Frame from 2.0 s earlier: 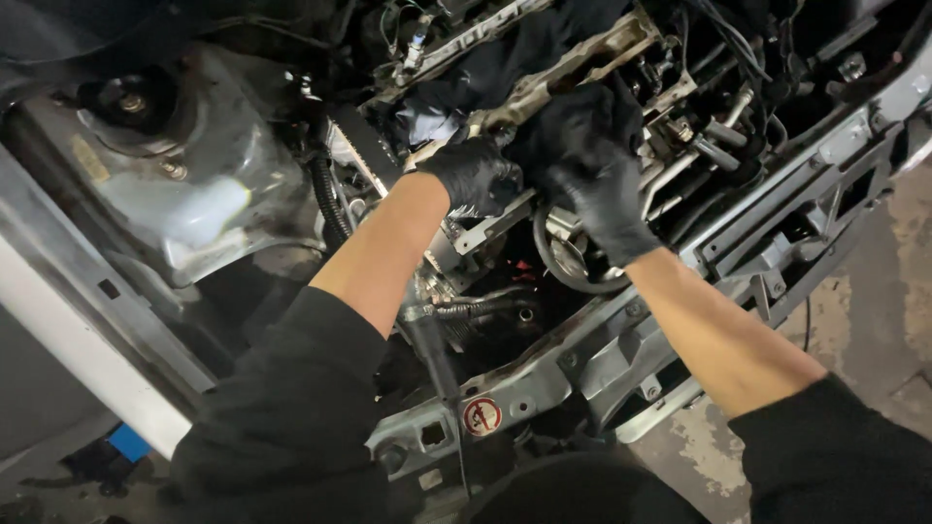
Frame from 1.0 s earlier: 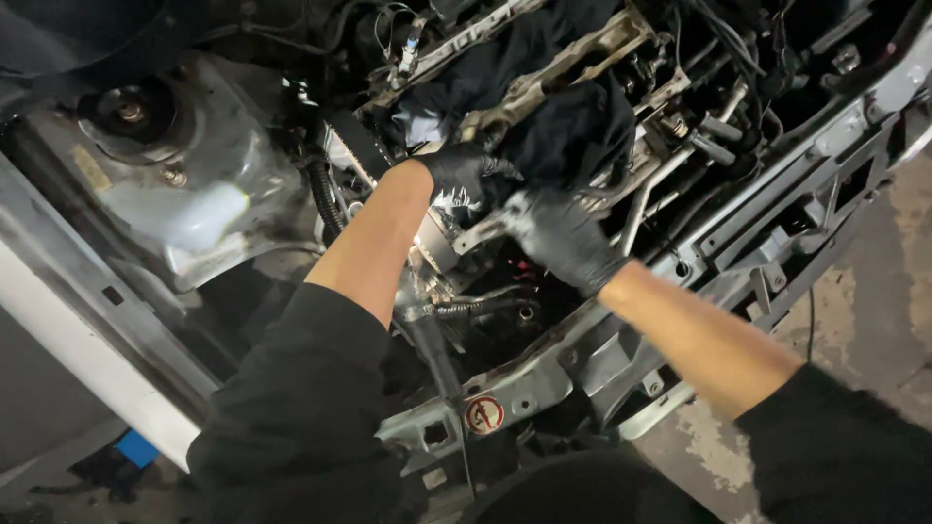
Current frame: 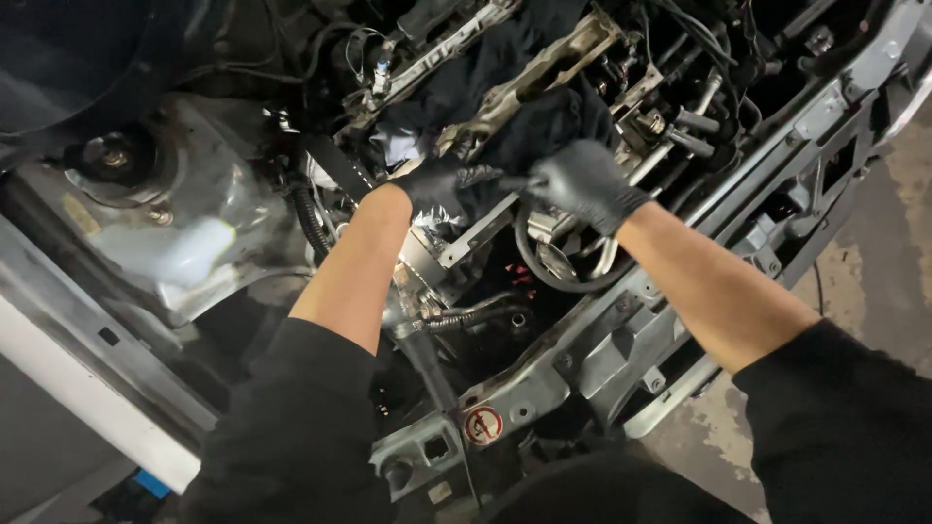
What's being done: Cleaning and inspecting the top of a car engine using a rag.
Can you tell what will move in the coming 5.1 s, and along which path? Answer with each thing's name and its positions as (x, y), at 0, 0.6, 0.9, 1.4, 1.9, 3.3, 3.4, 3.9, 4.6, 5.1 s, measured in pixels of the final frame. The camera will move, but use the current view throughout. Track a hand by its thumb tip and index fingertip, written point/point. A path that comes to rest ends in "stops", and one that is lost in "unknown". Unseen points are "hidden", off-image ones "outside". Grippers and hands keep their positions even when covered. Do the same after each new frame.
black cloth rag: (539, 128) (546, 136) (549, 137) (535, 139) (551, 155) (547, 146) (552, 140) (555, 143) (554, 142) (556, 135)
flat gray metal scraper: (518, 183) (501, 186) (507, 186) (562, 156) (614, 118) (516, 210) (511, 207) (512, 206) (552, 191) (542, 191)
left hand: (459, 222)/(499, 173) (468, 215)/(494, 160) (466, 219)/(495, 159) (464, 231)/(498, 168) (489, 225)/(500, 195) (463, 221)/(504, 187) (467, 214)/(505, 183) (482, 217)/(504, 174) (478, 196)/(490, 178) (472, 205)/(495, 182)
right hand: (529, 196)/(539, 189) (503, 210)/(514, 198) (502, 214)/(516, 202) (561, 183)/(573, 165) (610, 145)/(609, 119) (515, 224)/(515, 218) (512, 225)/(510, 219) (514, 229)/(515, 215) (515, 223)/(510, 212) (497, 222)/(505, 198)

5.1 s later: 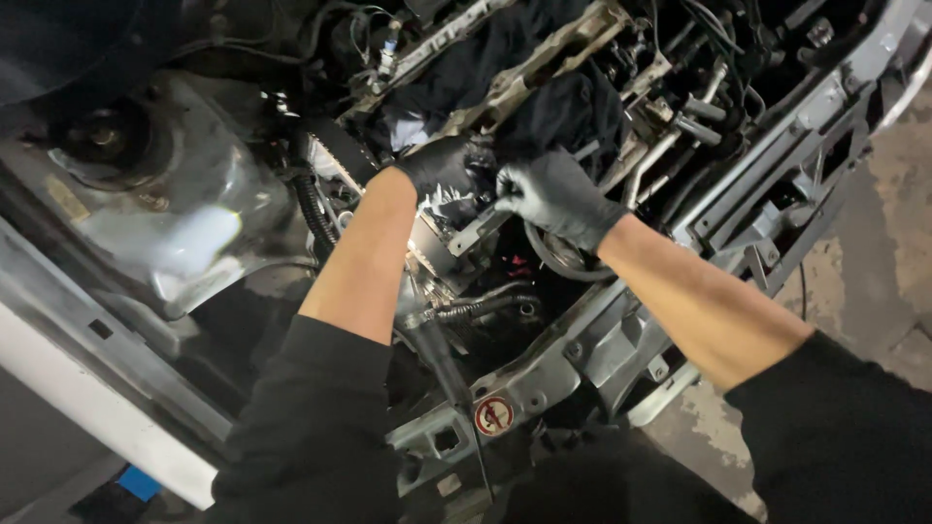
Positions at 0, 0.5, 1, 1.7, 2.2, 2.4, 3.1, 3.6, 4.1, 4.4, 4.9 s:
flat gray metal scraper: (546, 170) (554, 161) (553, 164) (561, 167) (581, 164) (607, 179) (610, 151) (569, 170) (523, 191) (529, 196) (610, 167)
left hand: (472, 188)/(495, 165) (476, 196)/(491, 127) (472, 185)/(492, 131) (470, 189)/(489, 120) (472, 166)/(491, 148) (471, 187)/(501, 156) (508, 187)/(506, 146) (506, 183)/(498, 140) (491, 199)/(482, 179) (467, 200)/(464, 185) (522, 247)/(512, 215)
right hand: (501, 202)/(509, 178) (504, 205)/(514, 183) (505, 202)/(514, 180) (506, 206)/(516, 187) (564, 179)/(581, 147) (583, 199)/(597, 156) (604, 157)/(613, 145) (666, 125)/(665, 108) (514, 212)/(514, 181) (518, 208)/(526, 170) (610, 177)/(606, 160)

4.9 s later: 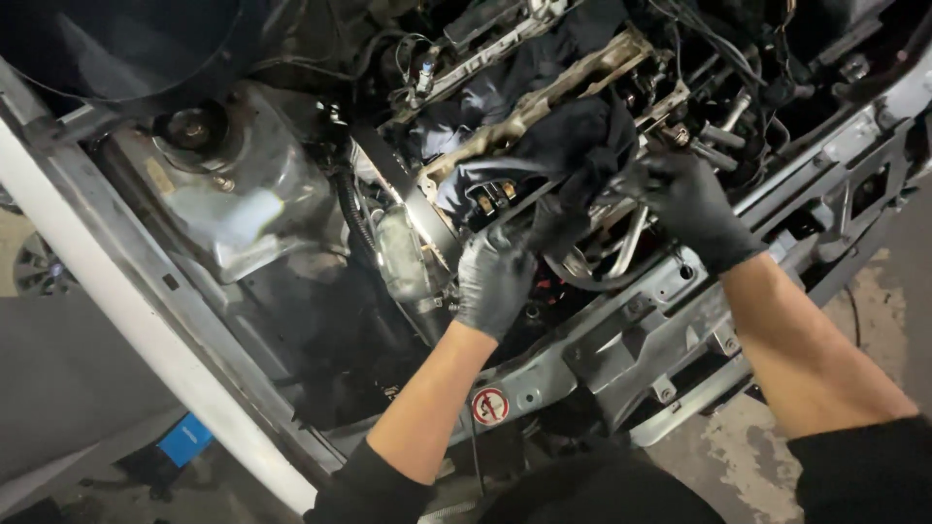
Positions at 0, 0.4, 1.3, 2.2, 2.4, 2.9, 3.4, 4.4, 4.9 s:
black cloth rag: (568, 153) (572, 155) (570, 153) (551, 141) (551, 141) (551, 141) (551, 141) (593, 132) (587, 152)
flat gray metal scraper: (623, 186) (600, 195) (596, 255) (500, 192) (505, 195) (522, 193) (527, 188) hidden hidden
left hand: (534, 256)/(527, 225) (546, 276)/(546, 247) (587, 273)/(568, 253) (458, 285)/(446, 266) (456, 284)/(446, 267) (464, 285)/(454, 267) (466, 290)/(454, 270) (462, 331)/(448, 304) (476, 399)/(462, 378)
right hand: (622, 196)/(619, 180) (584, 231)/(582, 203) (589, 283)/(599, 245) (505, 205)/(506, 194) (498, 217)/(501, 219) (524, 219)/(515, 206) (514, 222)/(514, 217) (765, 62)/(774, 66) unknown

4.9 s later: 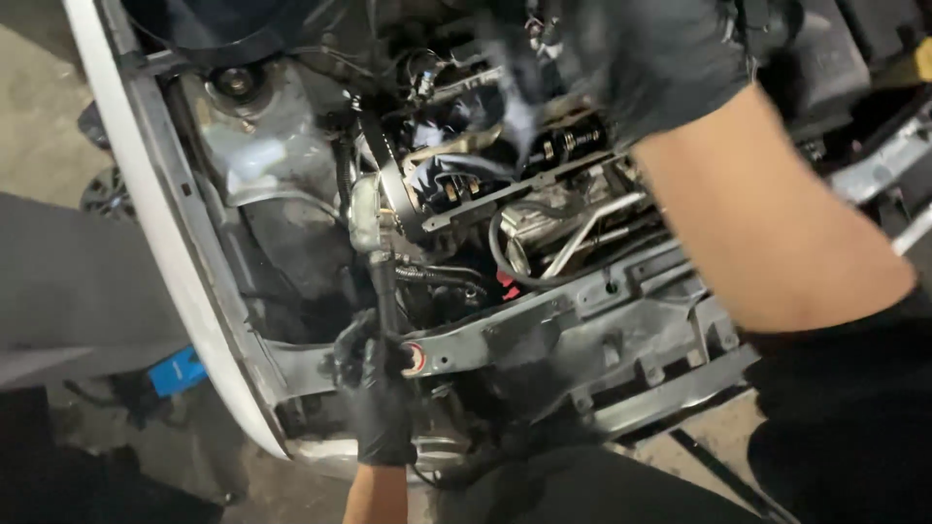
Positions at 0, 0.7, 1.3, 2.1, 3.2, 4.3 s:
black cloth rag: (515, 155) (461, 172) (438, 208) (440, 218) (431, 219) (424, 205)
flat gray metal scraper: hidden hidden (531, 155) (522, 167) (511, 193) (521, 183)
left hand: (378, 337)/(370, 317) (499, 228)/(488, 197) (454, 183)/(464, 168) (457, 186)/(461, 162) (453, 182)/(458, 158) (451, 180)/(454, 158)

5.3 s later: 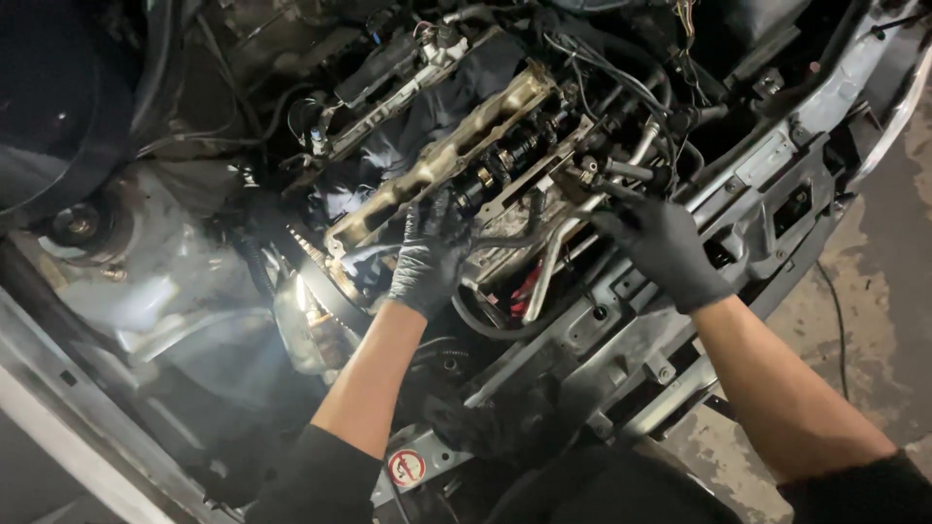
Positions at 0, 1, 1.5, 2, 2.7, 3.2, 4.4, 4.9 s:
black cloth rag: (430, 262) (420, 250) (415, 251) (410, 248) (407, 250) (409, 250) (410, 246) (414, 239)
flat gray metal scraper: (590, 201) (552, 169) (543, 171) (525, 183) (534, 192) (566, 162) (561, 160) (556, 163)
left hand: (465, 261)/(477, 229) (420, 220)/(421, 184) (420, 225)/(420, 186) (417, 224)/(418, 189) (416, 224)/(418, 191) (414, 223)/(416, 188) (419, 221)/(418, 185) (422, 221)/(422, 183)
right hand: (600, 217)/(612, 213) (567, 182)/(573, 183) (560, 182)/(561, 182) (545, 184)/(525, 172) (557, 197)/(549, 195) (538, 184)/(525, 177) (523, 181)/(515, 160) (528, 192)/(523, 166)

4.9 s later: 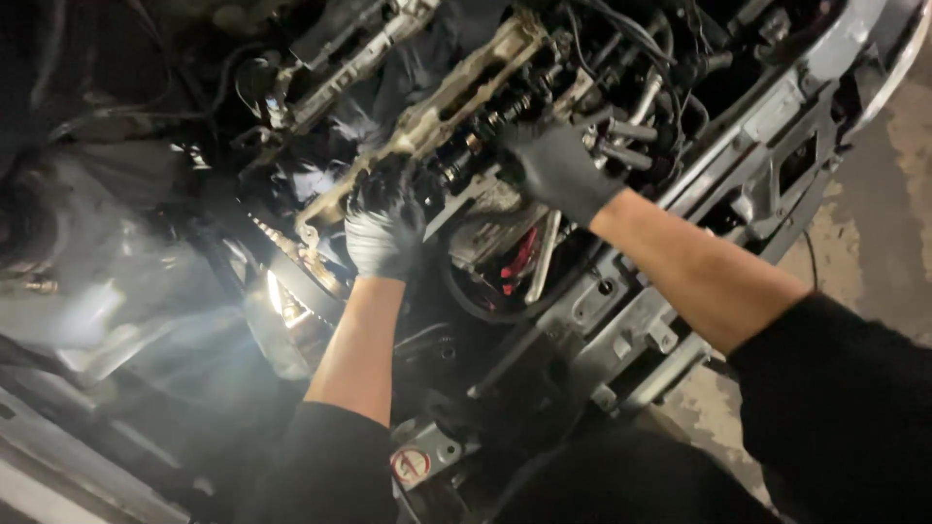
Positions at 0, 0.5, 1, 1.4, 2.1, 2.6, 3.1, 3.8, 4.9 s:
black cloth rag: (405, 226) (399, 227) (394, 228) (421, 203) (423, 185) (432, 184) (432, 191) (514, 443) (471, 119)
flat gray metal scraper: (556, 134) (568, 114) (588, 114) (627, 222) (623, 216) (621, 219) (615, 224) hidden (606, 46)
left hand: (413, 205)/(410, 162) (408, 200)/(405, 160) (395, 201)/(386, 170) (489, 141)/(486, 121) (496, 184)/(513, 155) (514, 193)/(534, 152) (476, 200)/(491, 153) (404, 356)/(415, 294) (418, 187)/(403, 169)
right hand: (527, 167)/(520, 138) (548, 144)/(524, 119) (590, 126)/(580, 100) (623, 226)/(624, 203) (625, 229)/(610, 222) (623, 235)/(613, 220) (614, 237)/(610, 221) (598, 504)/(533, 443) (627, 64)/(616, 5)

